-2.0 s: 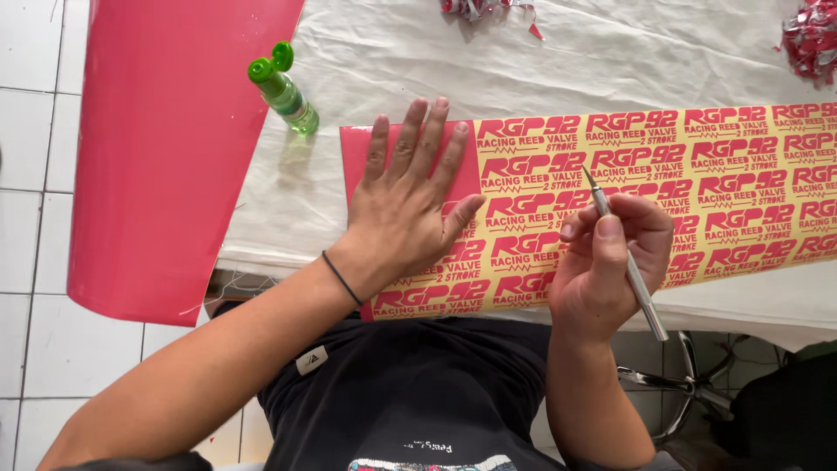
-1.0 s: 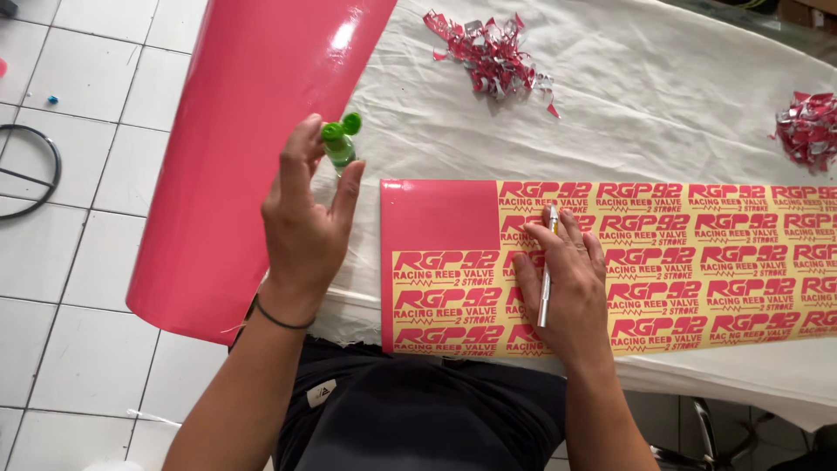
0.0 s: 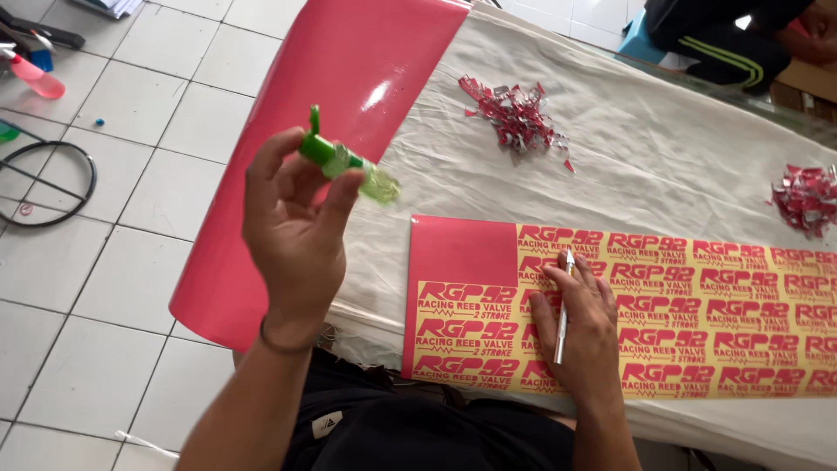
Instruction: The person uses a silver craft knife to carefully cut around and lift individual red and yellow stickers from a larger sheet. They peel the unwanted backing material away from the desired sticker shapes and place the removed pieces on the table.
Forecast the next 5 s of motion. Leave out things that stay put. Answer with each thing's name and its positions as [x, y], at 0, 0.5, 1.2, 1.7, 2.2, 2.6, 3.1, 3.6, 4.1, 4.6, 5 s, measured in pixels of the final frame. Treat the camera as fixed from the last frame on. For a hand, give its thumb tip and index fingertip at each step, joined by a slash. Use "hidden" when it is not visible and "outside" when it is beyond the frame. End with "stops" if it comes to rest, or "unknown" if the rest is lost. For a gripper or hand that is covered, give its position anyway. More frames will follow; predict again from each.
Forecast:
silver craft knife: [564, 306] [576, 300] [583, 301] [581, 295] stops
small green flip-cap bottle: [347, 164] [402, 195] stops
left hand: [356, 175]/[302, 138] [426, 199]/[367, 141] [510, 328]/[451, 244] [552, 317]/[517, 241] [552, 320]/[520, 243] [484, 303]/[429, 232] [547, 319]/[513, 242] [518, 325]/[471, 250] [485, 313]/[441, 242] [547, 314]/[506, 241] [512, 327]/[469, 254]
right hand: [534, 301]/[543, 272] [544, 293]/[557, 264] [554, 296]/[563, 269] [552, 291]/[562, 263] stops

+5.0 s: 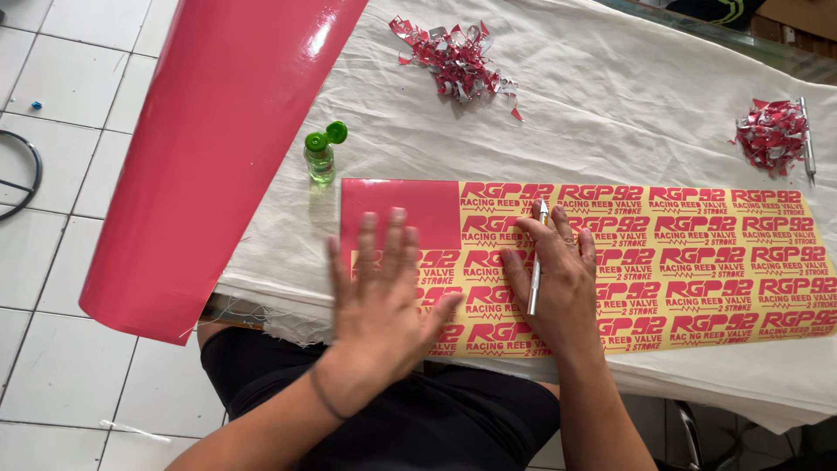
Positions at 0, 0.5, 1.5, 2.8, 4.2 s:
silver craft knife: [536, 256] [536, 258] [568, 266] [525, 311] [580, 280]
left hand: [463, 296]/[414, 222] [492, 309]/[458, 233] [490, 322]/[472, 238] [463, 315]/[447, 260] [424, 240]/[419, 244]
right hand: [503, 255]/[516, 226] [503, 255]/[516, 225] [546, 244]/[543, 216] [497, 293]/[495, 288] [541, 266]/[540, 256]

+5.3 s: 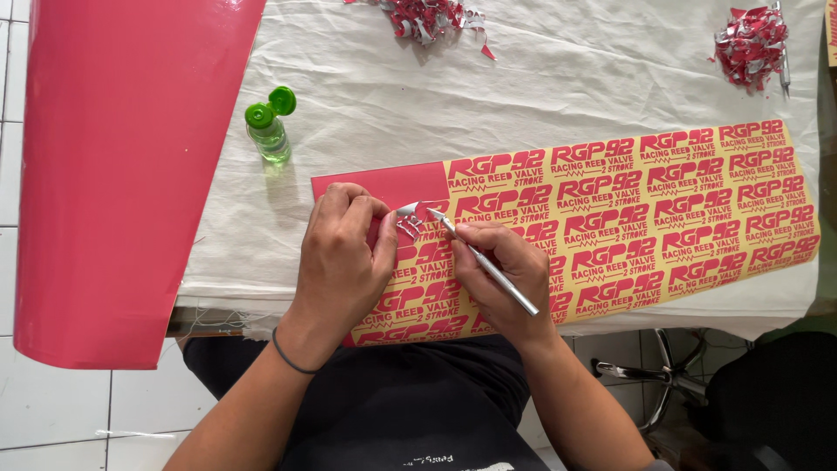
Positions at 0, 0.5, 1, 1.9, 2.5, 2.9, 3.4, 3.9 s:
silver craft knife: [485, 263] [482, 274] [485, 281] [483, 281] [475, 281] [478, 279] [449, 291] [465, 287]
strip of red and silver waste vinyl: [408, 220] [405, 220] [401, 220] [397, 221] [395, 220] [393, 219] [389, 219] [387, 223]
left hand: [389, 213]/[386, 217] [384, 213]/[383, 218] [378, 212]/[377, 219] [373, 211]/[372, 220] [372, 208]/[369, 218] [366, 206]/[366, 217] [363, 207]/[361, 216] [360, 210]/[358, 215]
right hand: [455, 242]/[458, 231] [448, 256]/[448, 248] [448, 261]/[447, 255] [443, 260]/[445, 256] [437, 266]/[437, 259] [444, 262]/[440, 256] [422, 275]/[403, 262] [427, 264]/[431, 242]

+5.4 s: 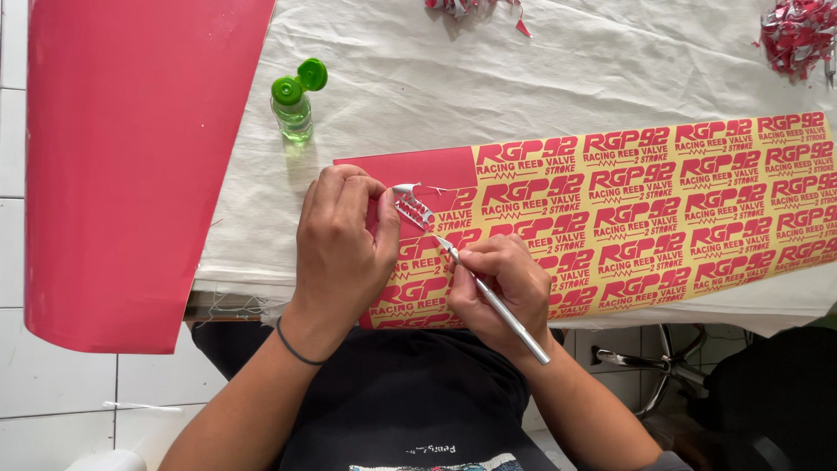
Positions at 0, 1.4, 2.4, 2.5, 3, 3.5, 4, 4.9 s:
silver craft knife: [492, 298] [485, 296] [493, 284] [494, 279] [488, 270] [472, 273] [479, 289] [480, 289]
right hand: [456, 259]/[456, 258] [451, 255]/[449, 256] [463, 248]/[465, 241] [469, 242]/[471, 236] [459, 237]/[462, 230] [433, 251]/[435, 228] [438, 269]/[438, 252] [441, 258]/[437, 254]

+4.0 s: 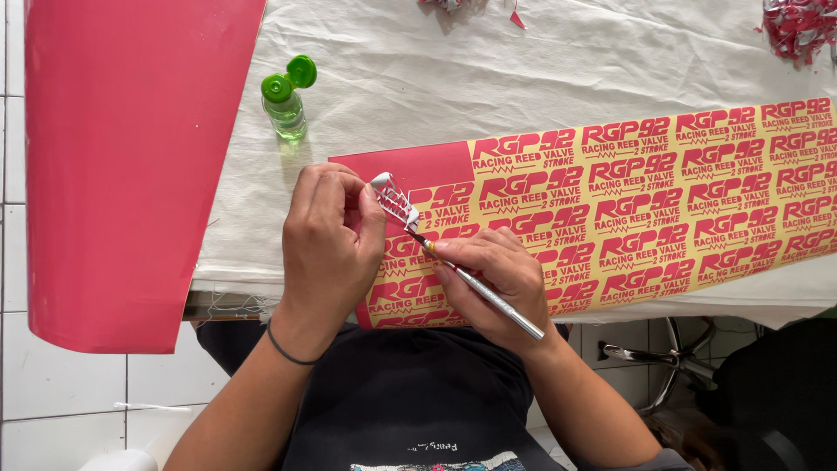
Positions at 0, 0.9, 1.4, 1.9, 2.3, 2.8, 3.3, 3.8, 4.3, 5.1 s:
silver craft knife: [476, 284] [476, 284] [481, 285] [480, 284] [480, 284] [450, 292] [472, 268] [470, 277] [469, 279] [438, 282]
strip of red and silver waste vinyl: [395, 201] [398, 201] [399, 206] [397, 204] [379, 203] [375, 205] [376, 207] [373, 204] stops
left hand: [365, 191]/[365, 201] [369, 191]/[368, 202] [372, 194]/[370, 204] [370, 193]/[367, 204] [347, 190]/[345, 203] [338, 189]/[336, 200] [337, 192]/[335, 203] stops
right hand: [434, 265]/[433, 248] [437, 254]/[433, 249] [444, 251]/[440, 247] [446, 250]/[438, 248] [447, 249]/[438, 249] [416, 267]/[404, 239] [429, 241]/[437, 212] [433, 245]/[437, 242] [430, 244]/[435, 241] [408, 249]/[402, 227]

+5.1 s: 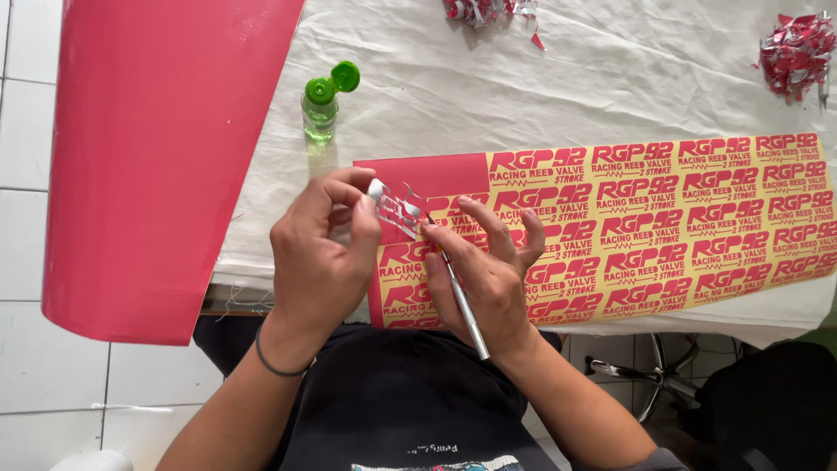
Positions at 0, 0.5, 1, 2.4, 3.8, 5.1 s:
silver craft knife: [456, 287] [519, 263] [491, 266] [488, 272] [481, 260] [475, 266]
strip of red and silver waste vinyl: [396, 211] [400, 218] [397, 220] [395, 221] [383, 222] [378, 224]
left hand: [366, 198]/[365, 208] [377, 197]/[382, 211] [375, 198]/[380, 209] [366, 196]/[369, 207] [349, 194]/[356, 202] [340, 190]/[348, 199]
right hand: [429, 253]/[424, 231] [481, 237]/[489, 217] [452, 229]/[458, 226] [447, 241]/[452, 243] [435, 233]/[439, 227] [434, 242]/[436, 234]

